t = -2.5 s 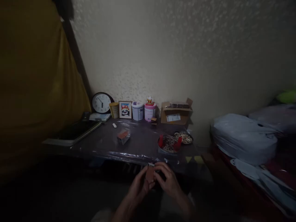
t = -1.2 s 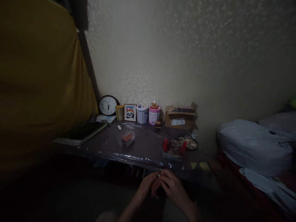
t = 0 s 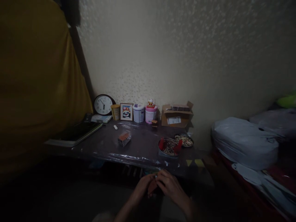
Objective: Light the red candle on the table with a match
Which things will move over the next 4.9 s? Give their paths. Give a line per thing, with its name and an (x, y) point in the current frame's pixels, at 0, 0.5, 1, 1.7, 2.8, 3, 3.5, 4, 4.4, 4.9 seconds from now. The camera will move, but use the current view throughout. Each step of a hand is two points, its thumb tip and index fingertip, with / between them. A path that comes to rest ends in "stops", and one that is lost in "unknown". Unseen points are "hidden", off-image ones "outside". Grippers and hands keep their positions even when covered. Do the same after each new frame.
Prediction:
small brown matchbox: (153, 184) (153, 187) (153, 186) (153, 187) (154, 185) (154, 185) (154, 184) (152, 179) (148, 175) (148, 173)
left hand: (154, 176)/(159, 179) (155, 177)/(160, 182) (155, 177)/(160, 181) (154, 178)/(160, 181) (155, 176)/(161, 176) (155, 175)/(161, 175) (156, 177)/(159, 175) (152, 172)/(154, 169) (147, 168)/(150, 163) (145, 169)/(149, 163)
right hand: (158, 181)/(156, 185) (159, 184)/(158, 185) (158, 184)/(157, 186) (158, 184)/(157, 187) (159, 182)/(158, 184) (159, 181)/(158, 183) (159, 180)/(159, 182) (163, 175)/(163, 177) (158, 171)/(159, 173) (149, 181)/(151, 184)

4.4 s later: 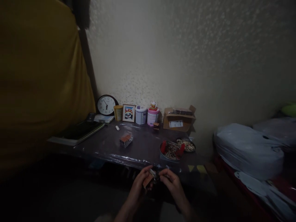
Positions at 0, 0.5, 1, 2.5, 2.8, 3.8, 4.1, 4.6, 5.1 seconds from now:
small brown matchbox: (149, 178) (149, 177) (149, 177) (154, 174) (151, 174) (156, 176) stops
wooden matchstick: (159, 175) hidden hidden hidden (165, 168) (162, 172) stops
left hand: (149, 172)/(152, 166) (147, 172)/(150, 166) (147, 171)/(151, 166) (154, 175)/(154, 167) (151, 174)/(153, 170) (154, 176)/(155, 172) stops
right hand: (160, 175)/(160, 177) (151, 184)/(152, 188) (149, 186)/(149, 190) (160, 175)/(163, 178) (169, 169)/(169, 169) (165, 171)/(165, 173) (163, 174)/(163, 173) (164, 173)/(163, 174) (165, 173)/(164, 175)

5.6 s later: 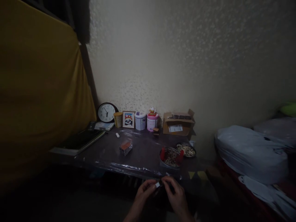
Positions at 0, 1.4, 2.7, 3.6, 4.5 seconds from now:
small brown matchbox: (157, 184) (156, 183) (149, 185) (136, 193) (137, 194)
wooden matchstick: (161, 179) (161, 179) (172, 171) (173, 165) (170, 161)
left hand: (154, 186)/(156, 183) (154, 185)/(154, 181) (148, 185)/(149, 183) (134, 192)/(138, 192) (136, 193)/(138, 191)
right hand: (164, 182)/(163, 182) (165, 185)/(162, 184) (178, 174)/(176, 175) (178, 167)/(176, 168) (173, 163)/(173, 163)

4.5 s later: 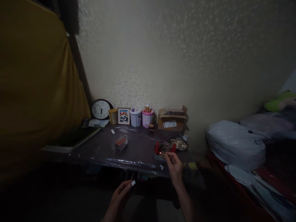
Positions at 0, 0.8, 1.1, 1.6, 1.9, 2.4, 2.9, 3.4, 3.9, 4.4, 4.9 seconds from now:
small brown matchbox: (132, 184) (132, 184) (132, 184) (132, 184) (132, 184) (140, 155) (141, 152) stops
wooden matchstick: (163, 154) (161, 154) (160, 155) (159, 155) (159, 154) (160, 148) (160, 142) stops
left hand: (131, 184)/(133, 182) (131, 183)/(132, 182) (130, 183)/(132, 182) (131, 183)/(133, 182) (131, 183)/(132, 182) (139, 155)/(140, 154) stops
right hand: (165, 155)/(166, 155) (163, 153)/(162, 155) (162, 154)/(161, 156) (162, 154)/(160, 156) (162, 155)/(160, 156) (163, 149)/(163, 150) (163, 144)/(163, 144) stops

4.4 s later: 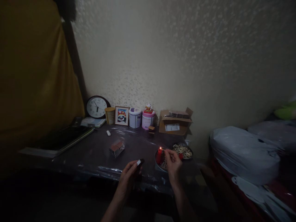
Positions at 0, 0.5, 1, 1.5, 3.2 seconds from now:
right hand: (166, 152)/(165, 152) (166, 152)/(166, 153) (166, 151)/(165, 152) (166, 152)/(165, 152) (200, 150)/(199, 151)

